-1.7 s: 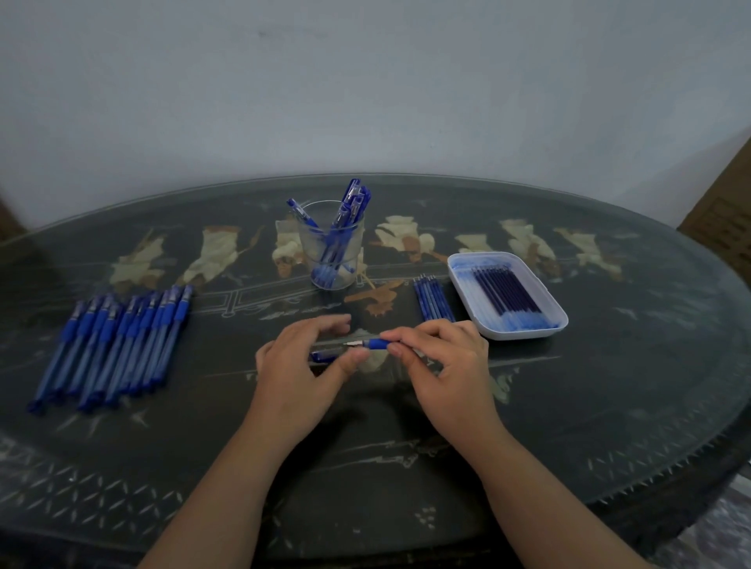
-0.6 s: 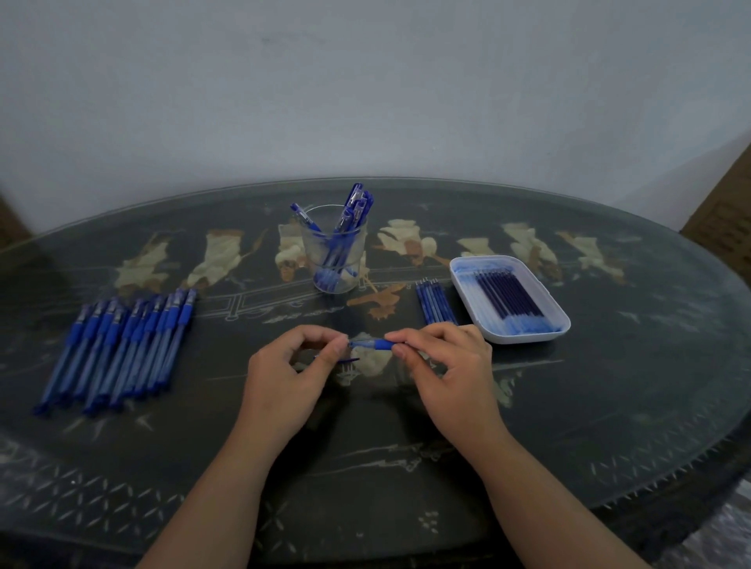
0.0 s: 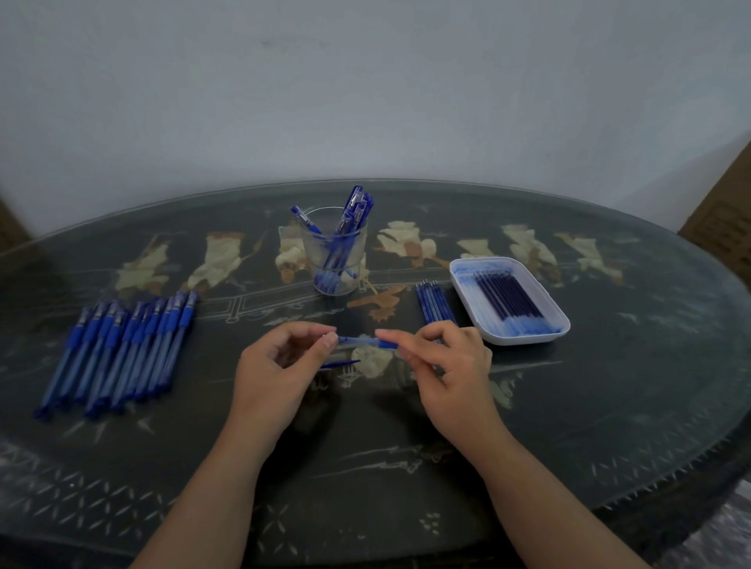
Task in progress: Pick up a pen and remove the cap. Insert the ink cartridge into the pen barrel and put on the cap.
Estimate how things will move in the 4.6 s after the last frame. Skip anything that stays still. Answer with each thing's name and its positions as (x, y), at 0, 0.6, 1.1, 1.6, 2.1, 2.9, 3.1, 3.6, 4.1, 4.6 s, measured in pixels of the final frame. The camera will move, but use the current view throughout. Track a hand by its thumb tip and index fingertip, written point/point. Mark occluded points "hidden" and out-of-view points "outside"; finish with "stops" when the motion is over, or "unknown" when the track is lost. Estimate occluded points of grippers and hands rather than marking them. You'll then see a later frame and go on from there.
blue pen with clear barrel: (400, 346) (410, 341) (410, 340) (413, 338) (418, 328) (384, 351) (386, 351) (387, 358) (349, 340) (339, 329)
small metal pen tip: (331, 339) (325, 344) (339, 368) (342, 373) hidden hidden hidden hidden hidden hidden
pale empty ink cartridge: hidden hidden hidden hidden hidden hidden hidden (436, 305) (481, 232) (415, 321)
left hand: (334, 342)/(334, 337) (324, 356)/(329, 349) (340, 384)/(342, 363) (343, 386)/(344, 369) (354, 369)/(343, 349) (373, 378)/(382, 350) (371, 380)/(383, 350) (373, 381)/(389, 352) (344, 367)/(352, 338) (334, 360)/(338, 329)
right hand: (407, 347)/(384, 322) (417, 349)/(391, 319) (416, 345)/(396, 315) (414, 338)/(400, 310) (407, 329)/(401, 313) (422, 311)/(418, 295) (428, 308)/(430, 289) (471, 282)/(469, 265) (507, 203)/(514, 180) (415, 300)/(410, 296)

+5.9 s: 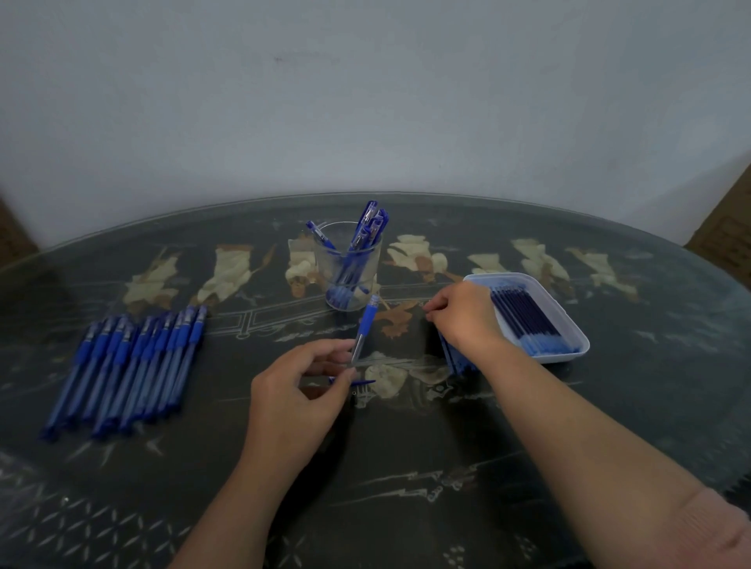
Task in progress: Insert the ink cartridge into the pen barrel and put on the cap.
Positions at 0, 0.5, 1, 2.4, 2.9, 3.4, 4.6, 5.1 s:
blue pen with clear barrel: (357, 350) (371, 343) (400, 351) (367, 354) (360, 384) stops
dark blue ink cartridge: hidden hidden hidden (415, 311) (440, 290) (452, 289) (449, 289) (457, 288)
left hand: (352, 379)/(357, 348) (368, 371)/(373, 339) (395, 379)/(399, 351) (364, 379)/(364, 351) (348, 410)/(360, 381) (348, 412)/(363, 382) (350, 402)/(362, 371) (349, 404)/(365, 372)
right hand: (435, 312)/(426, 311) (467, 303)/(460, 300) (514, 319)/(497, 317) (412, 324)/(414, 286) (430, 302)/(433, 278) (441, 297)/(446, 277) (437, 300)/(445, 279) (449, 296)/(455, 274)

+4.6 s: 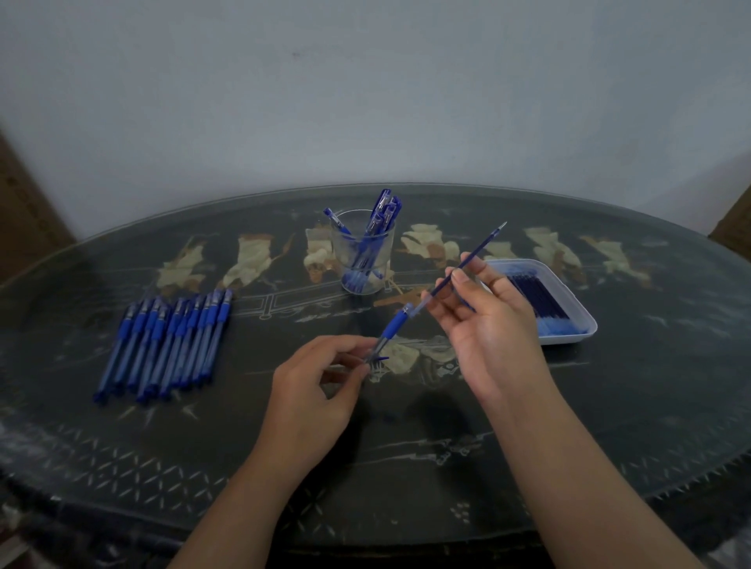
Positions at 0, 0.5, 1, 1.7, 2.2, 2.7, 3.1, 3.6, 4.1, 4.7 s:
blue pen with clear barrel: (375, 351) (377, 354) (375, 355) (339, 334) (346, 340) (353, 346) (354, 345) (352, 346) (353, 345) (359, 346)
small metal pen tip: hidden hidden hidden (360, 379) (392, 291) (393, 308) stops
left hand: (364, 373)/(376, 344) (364, 375)/(378, 345) (361, 375)/(378, 345) (337, 357)/(341, 327) (333, 359)/(350, 335) (337, 363)/(357, 336) (338, 364)/(357, 338) (338, 364)/(358, 338) (338, 364)/(358, 338) (341, 366)/(367, 327)
right hand: (446, 279)/(454, 260) (457, 276)/(464, 255) (451, 277)/(457, 257) (370, 350)/(370, 338) (401, 302)/(398, 294) (392, 311)/(395, 311) (390, 307)/(381, 295) (385, 305)/(397, 298) (391, 310)/(389, 302) (397, 306)/(391, 293)

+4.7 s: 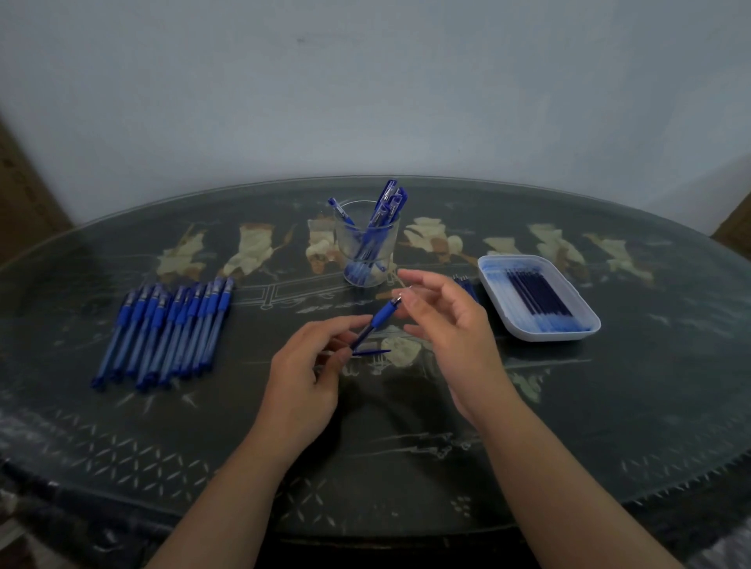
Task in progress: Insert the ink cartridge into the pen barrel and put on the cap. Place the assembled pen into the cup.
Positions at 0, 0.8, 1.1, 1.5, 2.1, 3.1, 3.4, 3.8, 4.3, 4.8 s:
blue pen with clear barrel: (361, 338) (345, 325) (343, 324) (362, 336) (383, 341) (379, 337) (379, 337) (406, 285) (358, 208) (352, 235)
blue and clear pen cap: (370, 353) (370, 353) (373, 341) (432, 284) (425, 269) (398, 286) (397, 289) (433, 247) (361, 167) (343, 204)
small metal pen tip: (399, 298) (373, 274) (353, 269) (372, 278) (406, 289) hidden hidden hidden hidden hidden
left hand: (343, 357)/(370, 318) (334, 351)/(352, 309) (336, 350)/(345, 292) (359, 363)/(361, 302) (373, 373)/(386, 310) (370, 372)/(379, 310) (369, 373)/(379, 312) (343, 351)/(346, 311) (294, 331)/(293, 301) (298, 333)/(300, 300)
right hand: (401, 298)/(396, 285) (390, 308)/(384, 292) (381, 349)/(367, 326) (428, 284)/(425, 260) (428, 267)/(431, 248) (397, 288)/(407, 291) (397, 289)/(404, 284) (437, 248)/(446, 231) (373, 163)/(378, 151) (346, 211)/(351, 199)

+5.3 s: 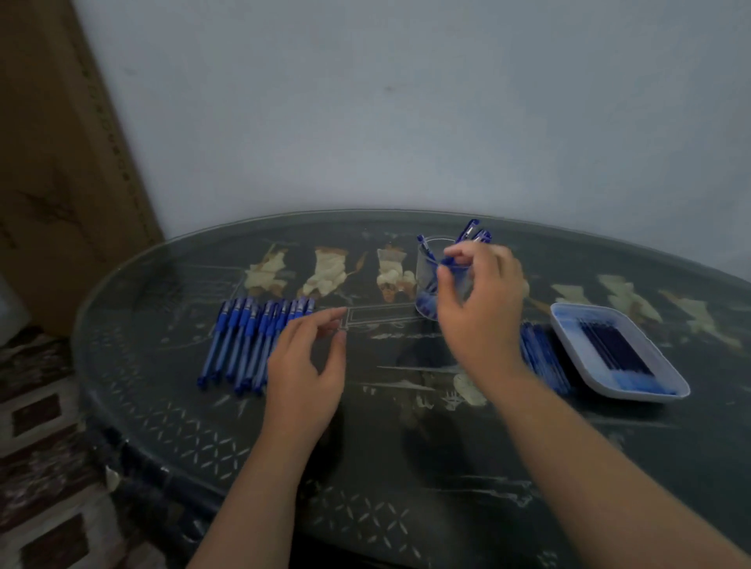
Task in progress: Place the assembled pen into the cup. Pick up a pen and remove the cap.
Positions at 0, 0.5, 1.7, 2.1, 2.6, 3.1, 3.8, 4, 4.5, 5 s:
blue pen with clear barrel: (306, 324) (306, 324) (320, 331) (390, 342) (482, 398) (496, 397) (499, 400) (502, 400) (502, 399) (516, 387)
blue and clear pen cap: (310, 307) (310, 307) (317, 308) (359, 303) (437, 391) (453, 389) (458, 391) (460, 391) (464, 391) (423, 372)
left hand: (341, 340)/(344, 314) (255, 360)/(251, 338) (266, 362)/(257, 341) (304, 347)/(297, 307) (434, 401)/(444, 387) (442, 397)/(454, 387) (417, 398)/(446, 390) (427, 392)/(450, 389) (440, 386)/(453, 392) (410, 383)/(422, 372)
right hand: (441, 273)/(446, 261) (309, 335)/(312, 335) (314, 326)/(324, 332) (394, 348)/(386, 339) (496, 411)/(464, 383) (497, 402)/(475, 378) (500, 403)/(480, 377) (499, 402)/(481, 377) (498, 404)/(480, 378) (506, 394)/(491, 366)

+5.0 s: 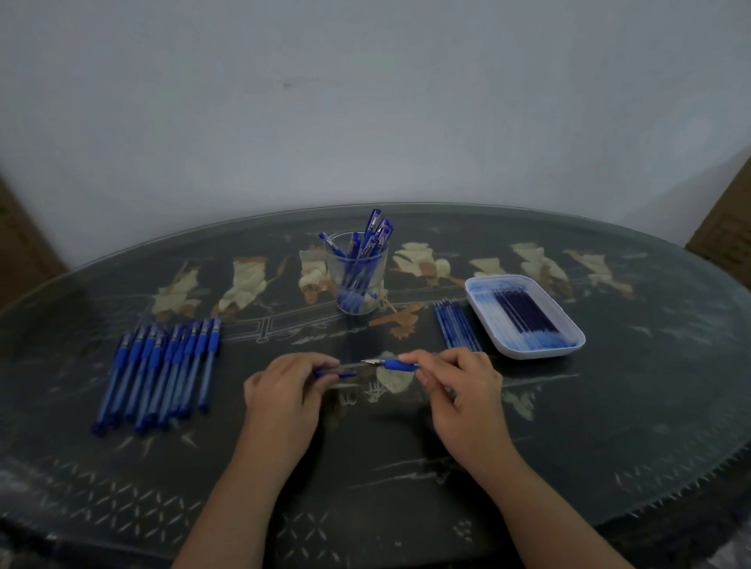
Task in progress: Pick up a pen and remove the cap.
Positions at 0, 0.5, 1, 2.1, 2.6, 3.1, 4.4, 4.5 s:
blue pen with clear barrel: (425, 370) (422, 372) (420, 375) (420, 372) (419, 372) (421, 371) (429, 356) (426, 350)
small metal pen tip: (373, 363) (371, 365) (367, 372) (368, 366) (367, 366) (355, 362) hidden hidden
left hand: (330, 384)/(339, 371) (358, 382)/(354, 352) (362, 364)/(366, 385) (374, 378)/(368, 350) (369, 379)/(369, 360) (352, 364)/(359, 355) (335, 381)/(323, 365) (349, 384)/(332, 365)
right hand: (422, 377)/(402, 353) (419, 377)/(399, 356) (418, 378)/(397, 359) (419, 374)/(399, 354) (418, 377)/(400, 352) (419, 378)/(400, 352) (418, 357)/(414, 341) (409, 352)/(407, 333)

